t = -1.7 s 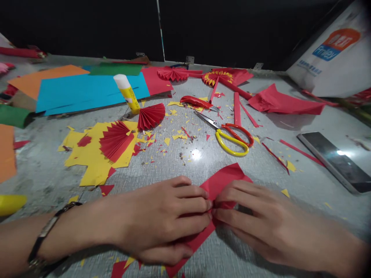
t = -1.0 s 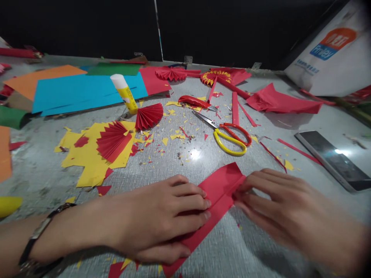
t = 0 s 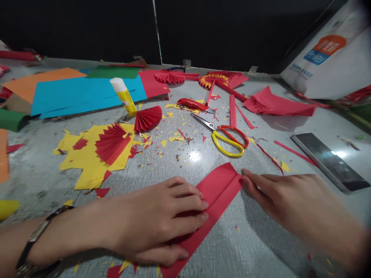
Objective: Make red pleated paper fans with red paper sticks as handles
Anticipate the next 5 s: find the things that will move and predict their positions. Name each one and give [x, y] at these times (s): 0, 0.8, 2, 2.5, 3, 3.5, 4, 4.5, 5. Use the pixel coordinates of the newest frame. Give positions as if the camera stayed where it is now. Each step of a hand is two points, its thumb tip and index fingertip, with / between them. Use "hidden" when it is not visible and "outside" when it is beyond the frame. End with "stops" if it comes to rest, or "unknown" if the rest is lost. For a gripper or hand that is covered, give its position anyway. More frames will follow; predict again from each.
folded red paper strip: [208, 213] [207, 213] [198, 216] [199, 215] [197, 214] [202, 207] [205, 202] [204, 203] [203, 209]
left hand: [195, 258]/[211, 230] [193, 259]/[210, 230] [185, 215]/[203, 217] [177, 219]/[211, 219] [181, 201]/[207, 208] [179, 195]/[199, 205] [186, 218]/[204, 222] [186, 223]/[200, 224] [186, 234]/[198, 234]
right hand: [249, 181]/[247, 179] [249, 190]/[259, 201] [238, 214]/[218, 212] [240, 214]/[222, 215] [240, 215]/[222, 216] [248, 213]/[221, 215] [243, 212]/[218, 209] [230, 217]/[215, 210] [237, 224]/[212, 222]

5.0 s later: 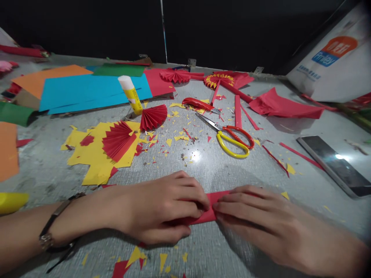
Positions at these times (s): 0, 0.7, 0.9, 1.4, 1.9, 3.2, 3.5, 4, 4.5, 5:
left hand: [192, 231]/[205, 232] [197, 261]/[193, 241] [194, 264]/[191, 243] [188, 261]/[179, 240] [190, 276]/[216, 239] [189, 245]/[193, 242] [187, 257]/[188, 240] [189, 228]/[195, 236] [188, 206]/[193, 216] [187, 220]/[192, 219]
right hand: [245, 224]/[218, 221] [241, 226]/[223, 226] [243, 228]/[226, 226] [250, 204]/[229, 207] [240, 226]/[219, 225] [256, 228]/[238, 221] [246, 223]/[221, 216] [249, 211]/[225, 206] [238, 205]/[217, 201] [236, 205]/[234, 168]

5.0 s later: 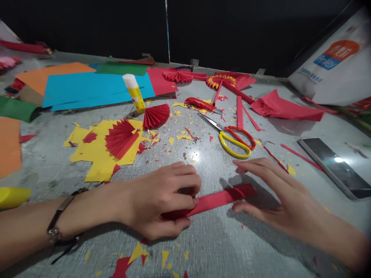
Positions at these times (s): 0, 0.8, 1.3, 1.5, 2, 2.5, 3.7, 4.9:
folded red paper strip: [208, 202] [211, 195] [211, 209] [211, 212] [221, 199] [217, 210] [202, 221] [201, 223]
yellow glue stick: [134, 93] [134, 93] [134, 93] [134, 93] [134, 93] [134, 93] [134, 93] [228, 174]
left hand: [189, 218]/[194, 217] [191, 192]/[201, 202] [196, 224]/[203, 215] [199, 247]/[211, 212] [199, 218]/[208, 203] [197, 222]/[202, 209] [196, 237]/[199, 212] [194, 245]/[208, 217]
right hand: [237, 205]/[236, 167] [240, 194]/[227, 192] [242, 203]/[225, 202] [242, 202]/[226, 194] [241, 203]/[224, 192] [244, 234]/[222, 226] [225, 220]/[207, 209] [228, 190]/[221, 169]

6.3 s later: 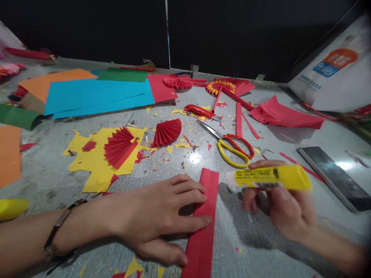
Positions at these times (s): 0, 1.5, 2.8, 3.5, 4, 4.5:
folded red paper strip: [205, 220] [200, 224] [193, 231] [190, 233] stops
yellow glue stick: [270, 178] [251, 218] [240, 208] [239, 209] [241, 215] hidden
left hand: [197, 269]/[208, 230] [189, 265]/[207, 234] [189, 259]/[202, 228] [191, 264]/[204, 233] stops
right hand: [271, 183]/[252, 169] [233, 214]/[231, 205] [223, 210]/[222, 201] [222, 203]/[220, 191] [227, 211]/[225, 203] unknown

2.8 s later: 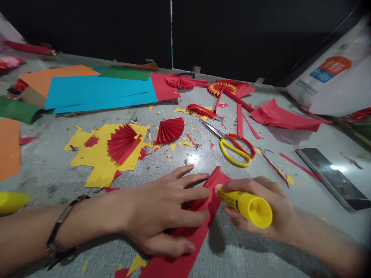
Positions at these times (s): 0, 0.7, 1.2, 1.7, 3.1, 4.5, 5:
yellow glue stick: [243, 204] [241, 206] [245, 210] hidden [246, 211] [261, 183] [255, 184]
right hand: [226, 206]/[225, 198] [224, 200]/[223, 188] [230, 207]/[228, 199] unknown

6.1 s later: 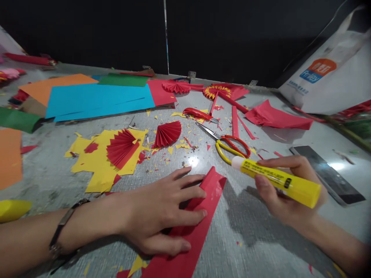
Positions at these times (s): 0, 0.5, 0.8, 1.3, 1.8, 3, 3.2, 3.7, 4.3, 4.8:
yellow glue stick: [276, 181] [250, 182] [275, 176] [247, 184] [270, 193] [244, 203] [241, 199] [233, 202] [233, 200] [235, 212]
left hand: [189, 255]/[205, 223] [190, 253]/[205, 224] [191, 255]/[204, 223] [193, 253]/[203, 223] [192, 253]/[205, 224] [188, 237]/[204, 225] [191, 242]/[203, 223] [194, 233]/[205, 214] [192, 231]/[203, 214] [199, 254]/[203, 215]
right hand: [248, 175]/[258, 168] [232, 179]/[240, 174] [251, 172]/[260, 164] [230, 182]/[232, 177] [247, 188]/[250, 180] [227, 207]/[227, 197] [224, 203]/[228, 198] [213, 208]/[218, 203] [215, 204]/[219, 206] [217, 207]/[221, 205]

